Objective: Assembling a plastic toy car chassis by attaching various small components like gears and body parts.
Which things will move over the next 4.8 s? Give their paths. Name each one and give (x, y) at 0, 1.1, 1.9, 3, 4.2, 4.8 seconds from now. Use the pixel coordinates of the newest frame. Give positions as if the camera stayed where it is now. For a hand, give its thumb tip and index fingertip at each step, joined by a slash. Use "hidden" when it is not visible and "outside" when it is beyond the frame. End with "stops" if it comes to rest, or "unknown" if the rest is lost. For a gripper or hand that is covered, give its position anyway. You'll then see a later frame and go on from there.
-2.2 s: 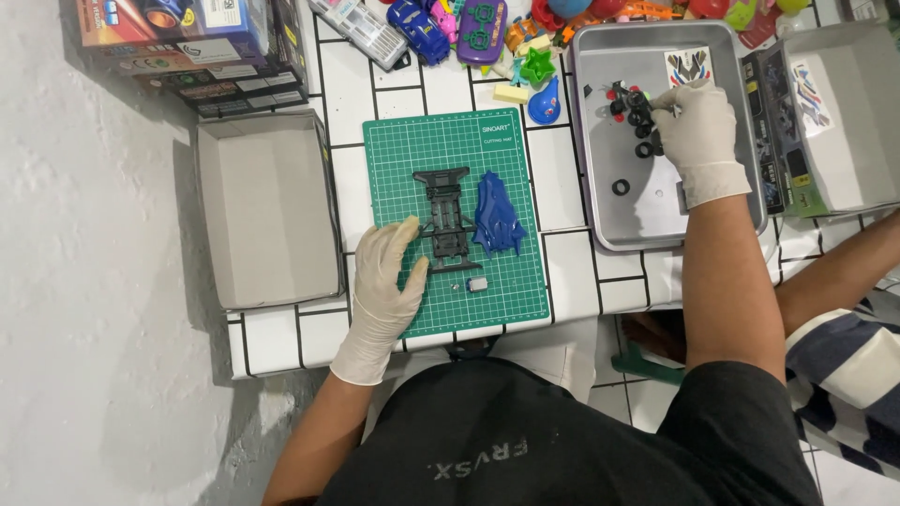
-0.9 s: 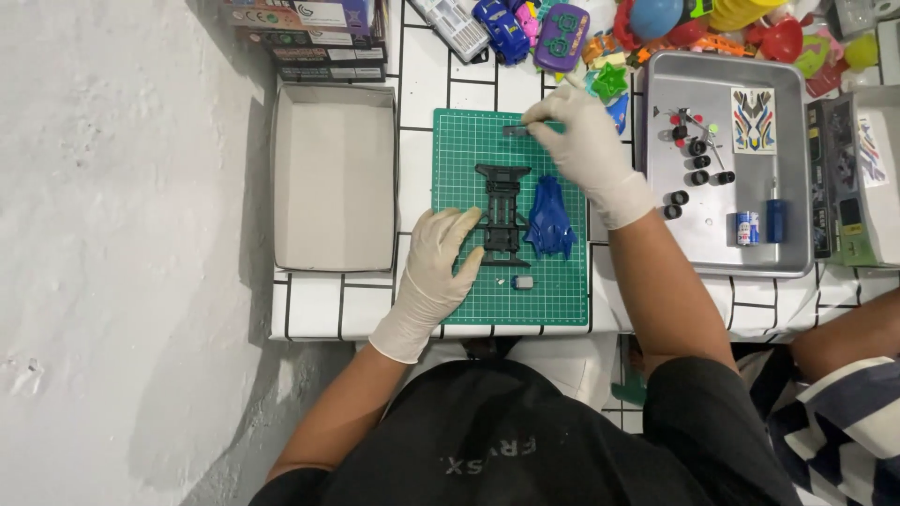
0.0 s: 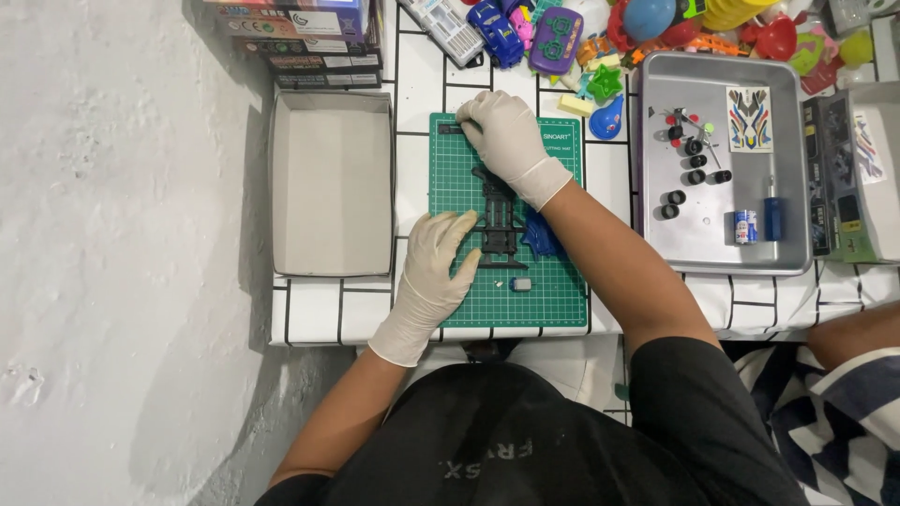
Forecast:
narrow black plastic clip: hidden hidden (664, 95) (485, 139) stops
black wheel hub: (675, 132) (675, 132) (675, 132) (675, 132) (673, 128) (586, 153)
right hand: (465, 122)/(460, 118) (697, 108)/(681, 94) (683, 82)/(679, 63) (498, 143)/(496, 128) (675, 135)/(673, 114) (579, 167)/(582, 137)

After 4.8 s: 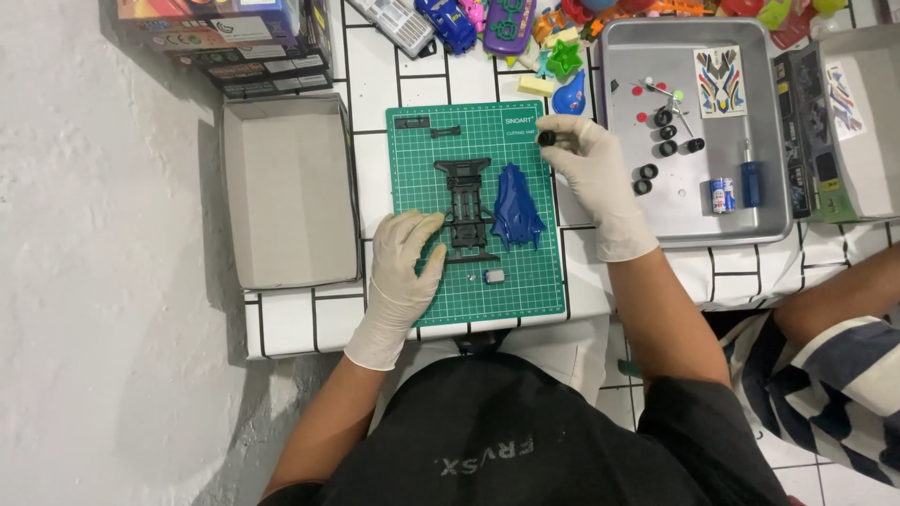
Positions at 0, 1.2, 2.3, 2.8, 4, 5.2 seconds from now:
black wheel hub: (546, 138) (531, 114) stops
black wheel hub: (668, 132) hidden (553, 137) (533, 130) stops
black wheel hub: (695, 145) (695, 145) (695, 145) (695, 145) (560, 117) (519, 116)
right hand: (540, 153)/(540, 122) (616, 111)/(604, 97) (541, 136)/(540, 128) (532, 140)/(540, 124) (558, 122)/(557, 106) (681, 115)/(657, 95)

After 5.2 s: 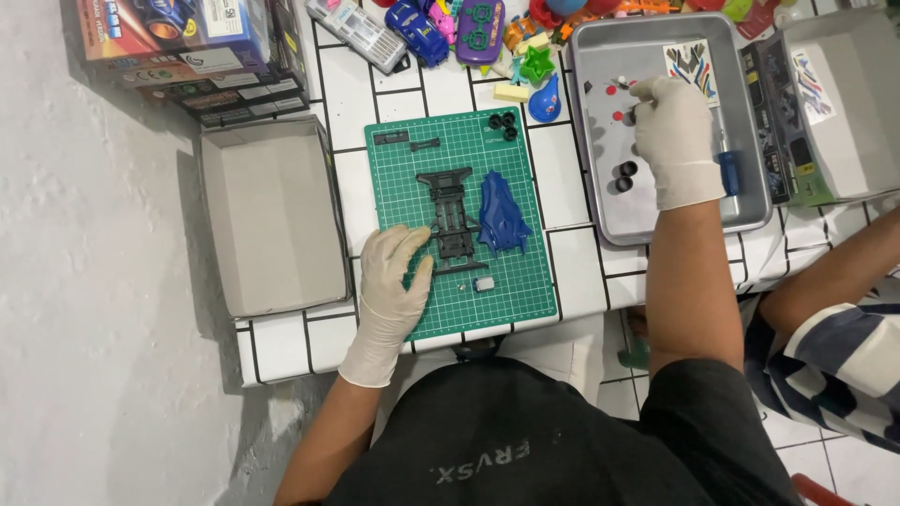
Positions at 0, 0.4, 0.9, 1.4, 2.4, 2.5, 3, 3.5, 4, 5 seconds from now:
black wheel hub: hidden (589, 85) (517, 130) (501, 138) stops
black rubber tire: (627, 169) (627, 169) (627, 169) (627, 169) (627, 169) (627, 169) (630, 170) (533, 133) (476, 125) (482, 125)
black rubber tire: (623, 184) (623, 184) (623, 184) (623, 184) (623, 184) (623, 184) (629, 184) (534, 147) (481, 141) (484, 142)
right hand: (655, 110)/(631, 92) (598, 91)/(584, 79) (523, 139)/(506, 111) (502, 150)/(499, 127) (639, 176)/(633, 150) (629, 187)/(625, 157) (627, 190)/(625, 160) (536, 162)/(523, 125) (486, 153)/(470, 128) (532, 127)/(513, 101)

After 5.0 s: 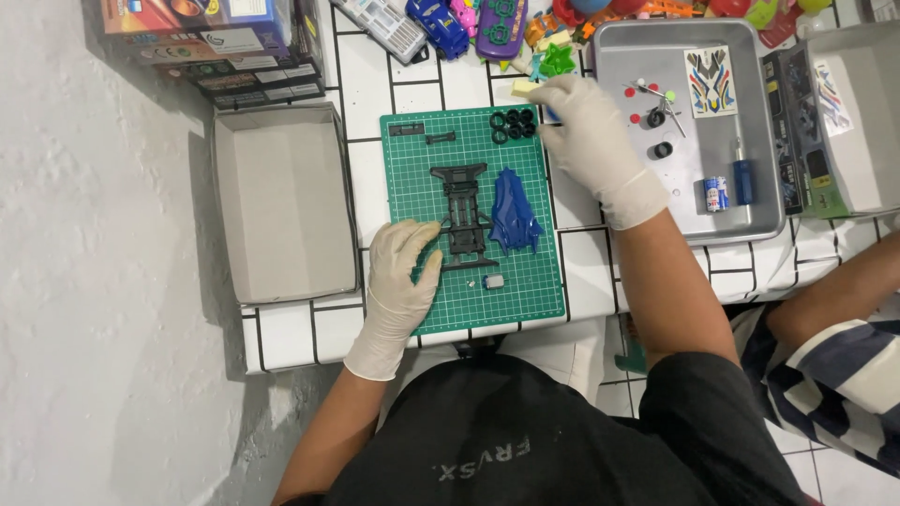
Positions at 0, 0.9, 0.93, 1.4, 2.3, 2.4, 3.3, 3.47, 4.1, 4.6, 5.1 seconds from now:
black rubber tire: (655, 118) (653, 113) (653, 113) (655, 128) (642, 139) (642, 140) (482, 128) (472, 123) (476, 125) stops
right hand: (549, 124)/(532, 97) (656, 124)/(653, 105) (657, 123)/(654, 105) (654, 133)/(645, 118) (644, 157)/(638, 129) (645, 157)/(637, 128) (486, 138)/(477, 117) (476, 136)/(471, 118) (495, 153)/(468, 115) (487, 150)/(470, 121) (485, 150)/(473, 117)

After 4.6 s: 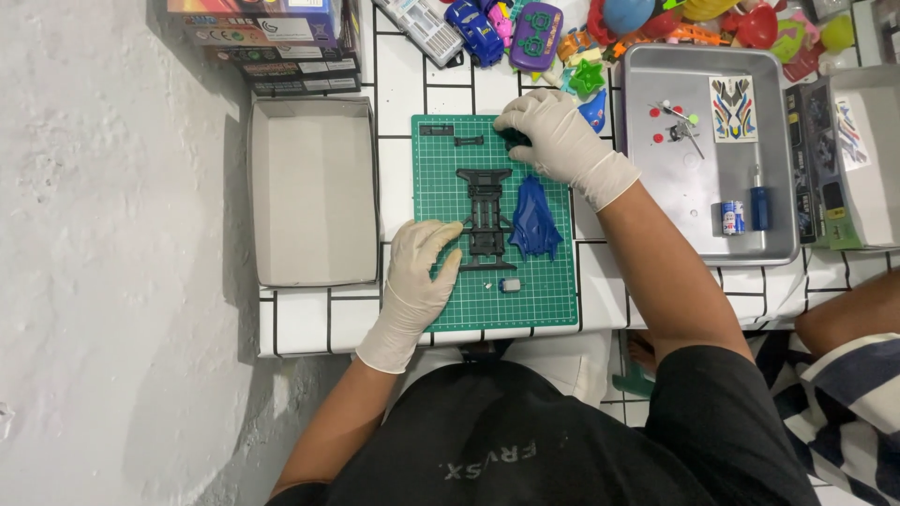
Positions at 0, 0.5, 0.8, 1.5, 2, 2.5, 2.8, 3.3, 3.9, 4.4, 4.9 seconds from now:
left hand: (455, 246)/(460, 228) (456, 248)/(461, 229) (457, 247)/(461, 228) (461, 247)/(459, 228) (460, 246)/(459, 226) (473, 251)/(466, 221) (481, 257)/(469, 219) stops
right hand: (512, 156)/(498, 126) (510, 156)/(501, 122) (527, 156)/(516, 111) (556, 149)/(535, 115) (552, 157)/(534, 127) (566, 195)/(563, 195) (565, 242)/(565, 239) (542, 250)/(562, 209) (546, 261)/(554, 211) stops

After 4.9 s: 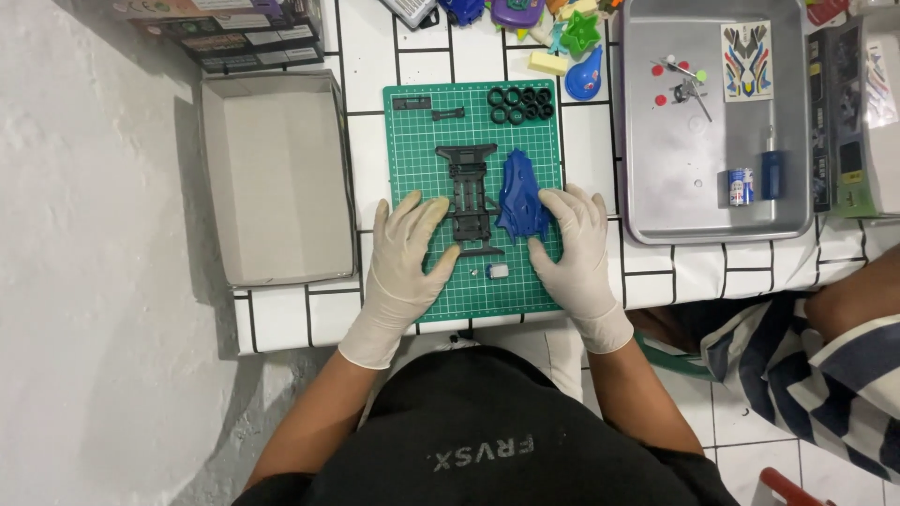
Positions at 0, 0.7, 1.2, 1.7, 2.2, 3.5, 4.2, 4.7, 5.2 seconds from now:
right hand: (532, 241)/(538, 194) (553, 242)/(550, 220) (697, 106)/(707, 86) (700, 101)/(699, 96) (698, 97)/(697, 96) (682, 106)/(681, 95) (682, 102)/(678, 108) (687, 104)/(681, 110) (684, 112)/(676, 113)

